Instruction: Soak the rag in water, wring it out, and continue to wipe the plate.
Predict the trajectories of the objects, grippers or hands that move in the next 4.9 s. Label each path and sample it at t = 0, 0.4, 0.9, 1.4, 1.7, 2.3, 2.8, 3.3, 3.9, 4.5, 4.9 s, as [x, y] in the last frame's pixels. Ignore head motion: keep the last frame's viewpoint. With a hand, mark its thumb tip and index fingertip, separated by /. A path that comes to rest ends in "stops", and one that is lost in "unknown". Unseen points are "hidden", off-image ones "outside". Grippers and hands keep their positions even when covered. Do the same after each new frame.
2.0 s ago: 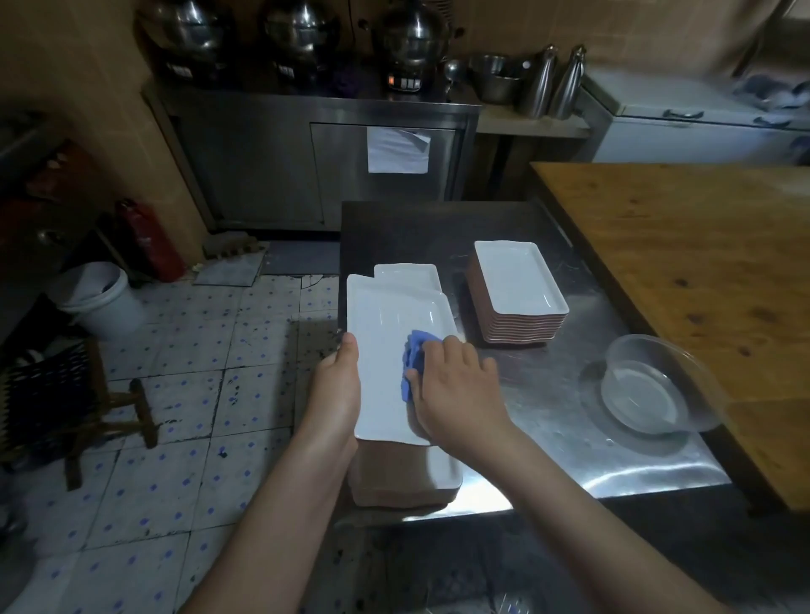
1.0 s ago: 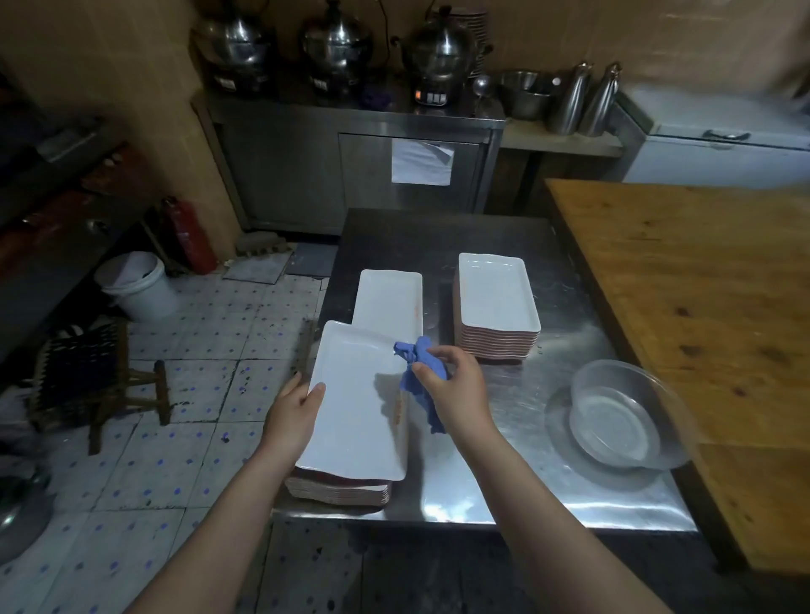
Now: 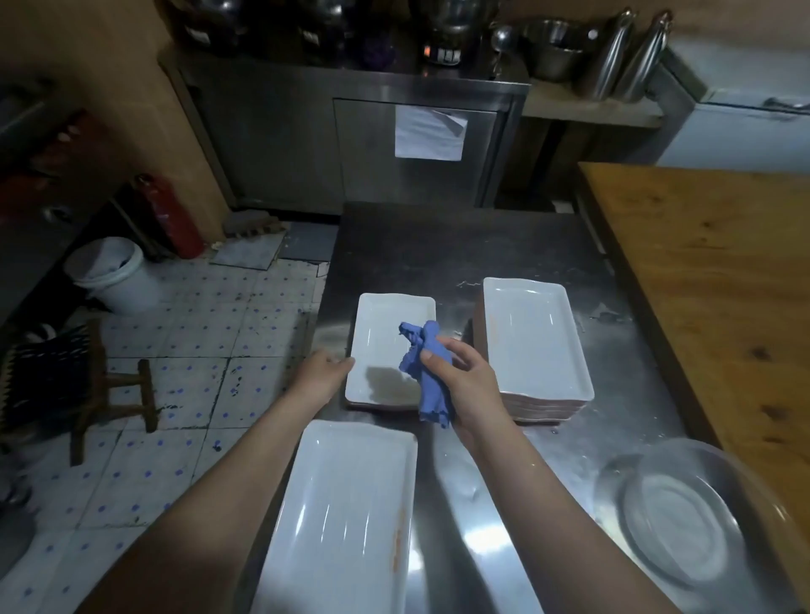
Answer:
blue rag: [428, 367] [414, 346] [427, 347] [432, 333] [424, 446] [361, 581] [340, 546] [317, 451] [350, 542] [355, 510] [357, 437]
white rectangular plate: [390, 348] [389, 348] [393, 332] [410, 341] [447, 455] outside outside outside [248, 606] outside outside
left hand: [353, 359]/[347, 371] [369, 348]/[354, 356] [361, 316]/[358, 325] [358, 320]/[359, 327] [378, 410]/[388, 422] [312, 574]/[349, 554] [191, 577]/[240, 602] [208, 535]/[242, 572] [182, 511]/[216, 546] [197, 523]/[230, 564] [238, 523]/[260, 533]
right hand: [420, 350]/[430, 341] [412, 326]/[413, 325] [424, 328]/[429, 325] [436, 315]/[435, 288] [412, 428]/[415, 396] [337, 609]/[320, 512] [327, 564]/[344, 462] [313, 461]/[318, 382] [341, 589]/[375, 483] [365, 519]/[392, 438] [339, 461]/[368, 391]

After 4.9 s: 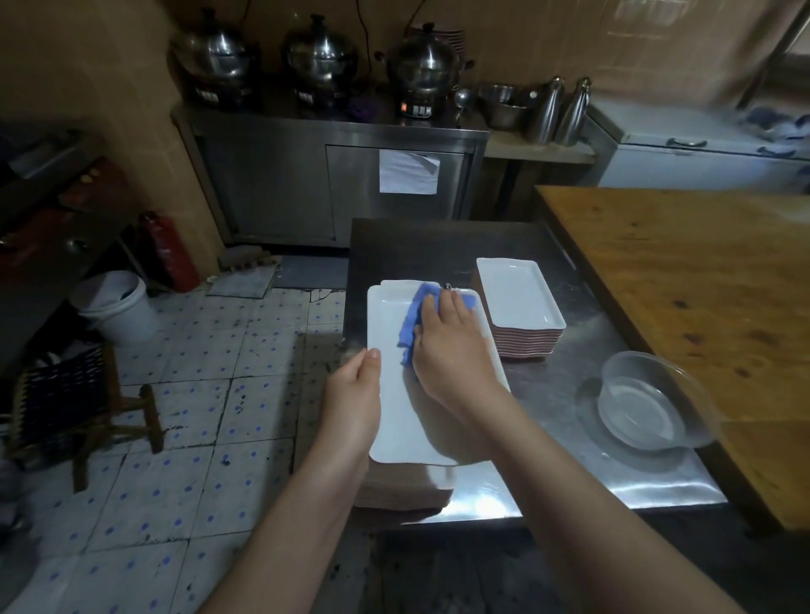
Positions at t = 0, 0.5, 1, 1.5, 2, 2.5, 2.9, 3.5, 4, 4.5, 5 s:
blue rag: [423, 317] [391, 374] [444, 390] [398, 366] [451, 345] [481, 370] [475, 378] [454, 354] [455, 298] [445, 290] [458, 266]
white rectangular plate: [430, 373] [429, 362] [429, 357] [439, 357] [427, 384] [411, 409] [403, 420] [402, 423] [398, 406] stops
white rectangular plate: [417, 297] [417, 297] [417, 297] [417, 297] [417, 297] [417, 297] [417, 297] [417, 297] [421, 284] [418, 283] [413, 261]
left hand: [370, 345]/[387, 343] [368, 340]/[381, 334] [372, 328]/[392, 330] [376, 330]/[393, 324] [366, 349]/[394, 355] [371, 381]/[380, 388] [360, 395]/[371, 408] [360, 395]/[359, 380] [390, 310]/[383, 320] [382, 315]/[376, 314] [374, 280]/[373, 283]
right hand: [415, 328]/[426, 290] [374, 391]/[371, 338] [454, 389]/[446, 342] [387, 374]/[386, 324] [460, 347]/[477, 325] [479, 371]/[496, 340] [473, 373]/[494, 348] [452, 351]/[471, 329] [454, 295]/[465, 281] [444, 286]/[452, 275] [458, 261]/[473, 246]

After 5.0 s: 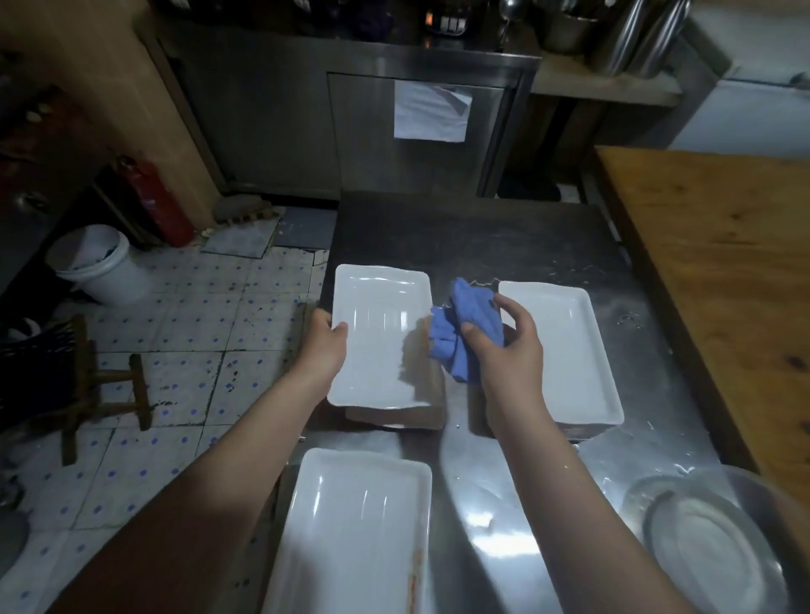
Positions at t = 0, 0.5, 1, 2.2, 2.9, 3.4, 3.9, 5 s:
blue rag: [463, 328] [409, 440] outside outside outside [790, 584] [330, 610] [307, 596]
white rectangular plate: [382, 337] outside outside outside outside outside hidden hidden
left hand: [341, 321]/[341, 324] [276, 419]/[283, 410] [434, 501]/[429, 495] outside outside [564, 471]/[560, 470] [206, 567]/[238, 539] [200, 592]/[258, 543]
right hand: [464, 319]/[490, 295] [429, 416]/[443, 373] outside/[761, 595] outside outside outside [344, 604]/[355, 516] outside/[311, 531]

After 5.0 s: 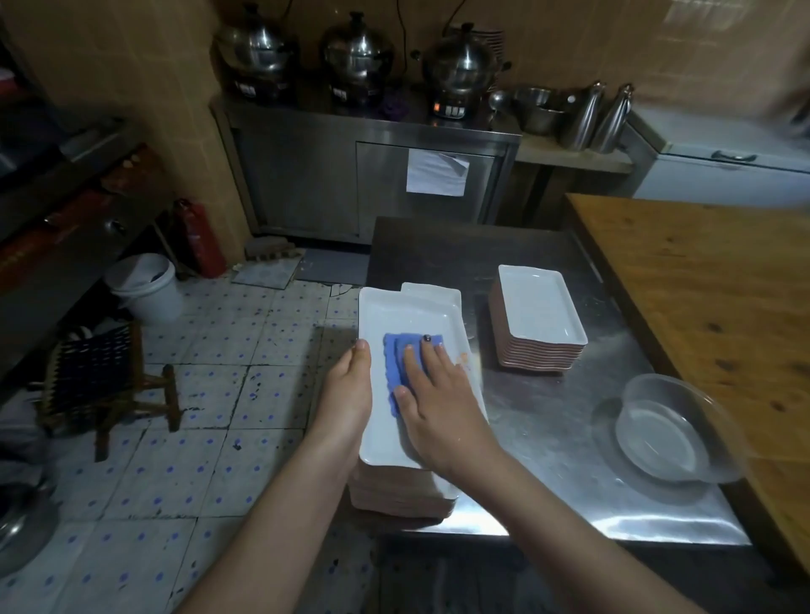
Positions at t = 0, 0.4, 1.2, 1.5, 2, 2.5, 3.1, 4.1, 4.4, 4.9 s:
blue rag: [406, 365] [411, 319] [451, 328] [449, 356] [392, 329] [423, 374] [412, 352] [425, 329] [460, 339] [496, 372]
white rectangular plate: [418, 377] [429, 380] [428, 372] [420, 370] [426, 356] [416, 333] [426, 366] [445, 384] [435, 391] [413, 407]
left hand: [362, 338]/[378, 340] [372, 343]/[387, 338] [375, 331]/[401, 342] [374, 330]/[401, 345] [365, 322]/[385, 324] [356, 309]/[371, 312] [373, 323]/[389, 338] [390, 337]/[407, 346] [383, 342]/[402, 348] [384, 371]/[391, 378]
right hand: [399, 381]/[406, 336] [408, 333]/[406, 297] [445, 345]/[457, 308] [443, 373]/[455, 332] [378, 350]/[381, 303] [420, 401]/[418, 357] [408, 367]/[406, 333] [421, 348]/[423, 312] [458, 356]/[459, 325] [496, 378]/[497, 353]

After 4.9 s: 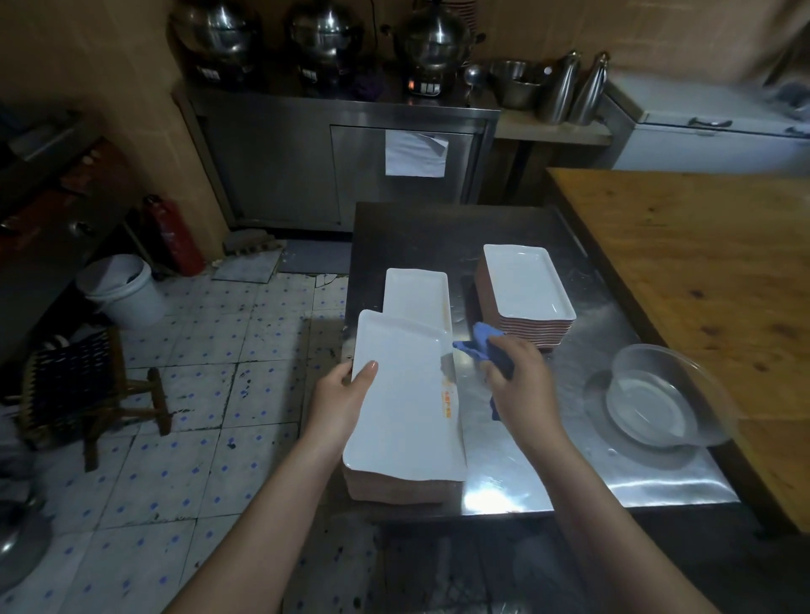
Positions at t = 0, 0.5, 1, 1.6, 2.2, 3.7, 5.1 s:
blue rag: [487, 354] [476, 368] [469, 342] [453, 292] [451, 294] [391, 390] [406, 323]
white rectangular plate: [405, 395] [399, 399] [400, 425] [396, 464] stops
white rectangular plate: [416, 296] [416, 296] [416, 296] [436, 256] [440, 238] [387, 402] [432, 380]
left hand: [373, 361]/[381, 368] [357, 367]/[358, 392] [364, 376]/[346, 359] [399, 302]/[385, 311] [393, 286]/[389, 290] [349, 345]/[366, 336] [378, 324]/[405, 339]
right hand: [487, 360]/[487, 334] [467, 363]/[474, 344] [478, 331]/[478, 313] [447, 288]/[454, 267] [449, 290]/[453, 272] [383, 373]/[383, 357] [405, 300]/[413, 269]

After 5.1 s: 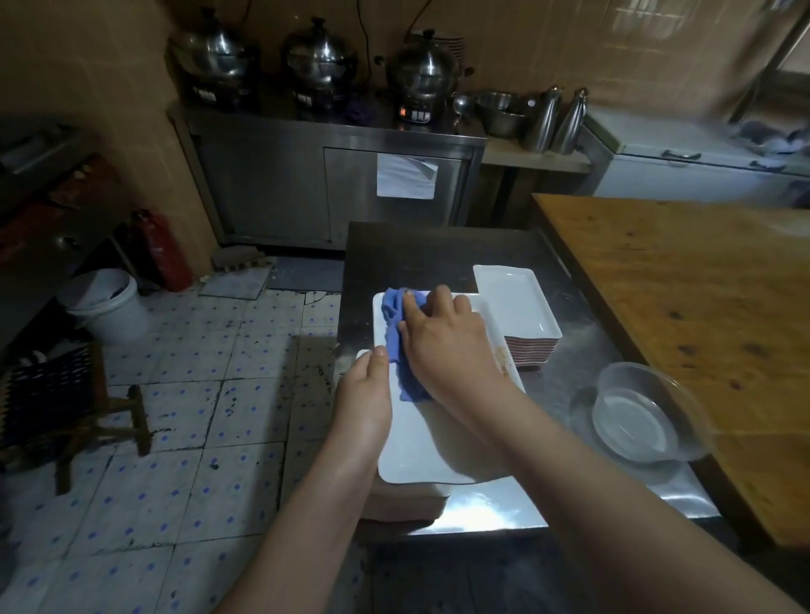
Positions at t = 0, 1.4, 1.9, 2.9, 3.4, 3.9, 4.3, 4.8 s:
blue rag: [401, 339] [437, 371] [407, 321] [420, 349] [387, 384] [415, 389] [452, 389] [474, 404]
white rectangular plate: [443, 386] [404, 386] [418, 383] [414, 386] [420, 383] [418, 390] [407, 405] [392, 412]
left hand: [376, 340]/[402, 355] [349, 341]/[374, 354] [362, 342]/[388, 360] [351, 339]/[379, 359] [358, 340]/[385, 355] [358, 345]/[386, 358] [359, 362]/[377, 380] [351, 379]/[356, 407]
right hand: [400, 318]/[408, 288] [441, 368]/[449, 342] [405, 320]/[419, 296] [417, 342]/[427, 306] [379, 377]/[382, 330] [406, 370]/[410, 330] [460, 349]/[464, 337] [464, 369]/[474, 357]

